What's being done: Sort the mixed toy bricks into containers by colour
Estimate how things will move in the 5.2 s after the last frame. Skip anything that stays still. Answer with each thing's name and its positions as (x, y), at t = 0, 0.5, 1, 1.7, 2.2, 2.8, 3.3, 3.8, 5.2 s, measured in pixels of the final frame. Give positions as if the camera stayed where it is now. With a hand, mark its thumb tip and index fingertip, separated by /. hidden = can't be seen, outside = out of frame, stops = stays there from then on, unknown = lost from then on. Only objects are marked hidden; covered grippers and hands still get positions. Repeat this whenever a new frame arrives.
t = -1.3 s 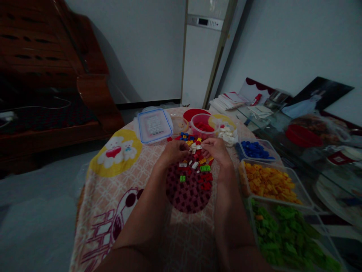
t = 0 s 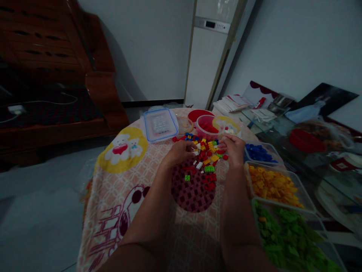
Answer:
small white brick: (196, 152) (198, 145) (233, 137) hidden hidden hidden hidden hidden hidden
white oblong brick: (200, 165) (200, 165) (200, 165) (200, 156) (201, 149) (216, 139) hidden hidden hidden
white oblong brick: hidden hidden hidden (200, 168) (200, 168) (200, 168) (200, 168) (202, 157) hidden
left hand: (194, 156)/(196, 151) (198, 150)/(200, 142) (194, 157)/(199, 154) (193, 163)/(199, 163) (199, 150)/(200, 148) (201, 151)/(201, 150) (203, 168)/(201, 165) (201, 156)/(203, 156) (202, 176)/(202, 173)
right hand: (223, 138)/(222, 137) (195, 146)/(198, 149) (237, 136)/(239, 134) (218, 137)/(216, 139) (205, 144)/(204, 145) (216, 139)/(217, 139) (234, 137)/(237, 137) (214, 140)/(214, 141) (235, 137)/(239, 136)

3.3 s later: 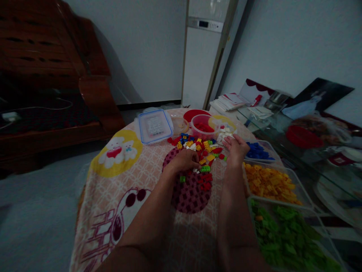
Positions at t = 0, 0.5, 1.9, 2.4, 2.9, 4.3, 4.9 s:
white oblong brick: (195, 170) (197, 157) hidden hidden hidden hidden hidden
small white brick: (198, 172) (198, 172) hidden hidden (195, 146) hidden hidden
left hand: (199, 168)/(197, 166) (197, 156)/(198, 156) (198, 177)/(199, 173) (199, 158)/(197, 160) (199, 144)/(192, 152) (193, 151)/(198, 146) (192, 151)/(196, 149)
right hand: (229, 136)/(232, 136) (208, 139)/(209, 140) (230, 136)/(234, 134) (213, 140)/(213, 139) (193, 151)/(196, 148) (225, 136)/(225, 137) (212, 152)/(215, 152)

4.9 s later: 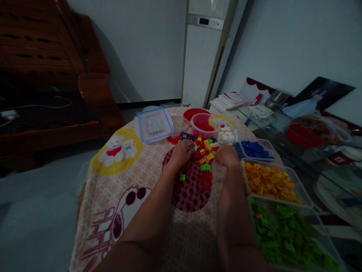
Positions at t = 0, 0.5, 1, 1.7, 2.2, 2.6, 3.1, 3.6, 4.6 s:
thin white brick: (214, 145) (216, 145) (229, 136) hidden hidden hidden hidden hidden hidden
left hand: (192, 149)/(195, 148) (192, 150)/(195, 148) (193, 150)/(195, 148) (195, 150)/(196, 149) (197, 155)/(200, 150) (192, 151)/(196, 150) (188, 146)/(192, 145) (183, 143)/(189, 142) (184, 143)/(189, 141)
right hand: (212, 151)/(215, 151) (217, 149)/(215, 150) (231, 137)/(233, 132) (209, 149)/(204, 148) (207, 146)/(204, 141) (209, 151)/(205, 150) (217, 148)/(212, 146) (216, 146)/(213, 143) (212, 145)/(209, 142)

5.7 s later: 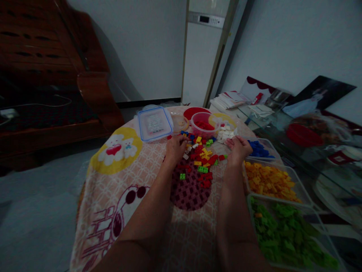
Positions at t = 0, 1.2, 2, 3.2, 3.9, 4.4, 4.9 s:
small white brick: (195, 146) hidden (206, 140) hidden hidden hidden hidden
left hand: (185, 142)/(189, 140) (178, 140)/(184, 138) (179, 142)/(185, 139) (187, 145)/(191, 143) (189, 143)/(193, 140) (189, 149)/(193, 149) (196, 145)/(198, 143)
right hand: (233, 136)/(236, 137) (190, 148)/(189, 149) (208, 140)/(208, 139) (210, 138)/(208, 136) (205, 142)/(203, 142) (203, 143)/(202, 144) (197, 143)/(197, 143)

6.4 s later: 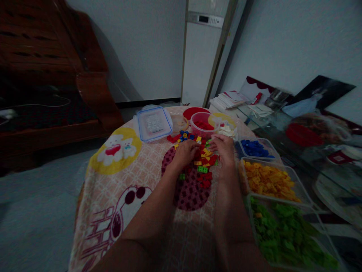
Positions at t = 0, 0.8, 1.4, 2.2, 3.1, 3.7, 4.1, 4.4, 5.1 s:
white square brick: hidden (184, 155) (184, 155) (189, 152) (196, 150) hidden hidden hidden hidden
small white brick: hidden hidden hidden hidden hidden (192, 140) (196, 143) (213, 134) hidden
left hand: (196, 148)/(201, 148) (182, 141)/(186, 139) (179, 146)/(182, 146) (188, 156)/(187, 155) (196, 152)/(194, 148) (193, 141)/(190, 142) (195, 145)/(194, 143) (183, 140)/(186, 137) (188, 147)/(188, 139)
right hand: (212, 138)/(210, 138) (227, 132)/(227, 136) (229, 133)/(229, 133) (221, 134)/(220, 135) (200, 144)/(201, 144) (214, 133)/(214, 135) (194, 143)/(195, 144) (215, 134)/(216, 136) (234, 133)/(237, 130)

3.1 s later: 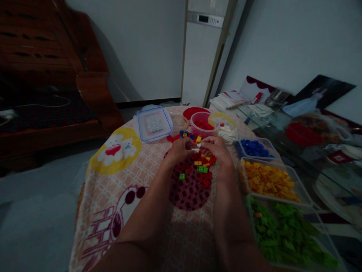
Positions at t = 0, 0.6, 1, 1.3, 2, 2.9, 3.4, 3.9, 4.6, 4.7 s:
small white brick: hidden (192, 140) (196, 142) (213, 134) hidden hidden hidden hidden hidden hidden
left hand: (196, 152)/(194, 148) (193, 141)/(190, 142) (195, 144)/(194, 143) (183, 140)/(186, 137) (188, 147)/(188, 139) (181, 139)/(185, 133) (192, 134)/(192, 134) (181, 143)/(188, 141) (174, 144)/(180, 137) (174, 144)/(181, 138)
right hand: (200, 144)/(201, 144) (214, 133)/(214, 134) (194, 142)/(195, 144) (215, 134)/(216, 136) (234, 133)/(237, 129) (216, 139)/(212, 138) (206, 143)/(203, 141) (209, 146)/(206, 149) (218, 146)/(214, 148) (220, 143)/(215, 142)

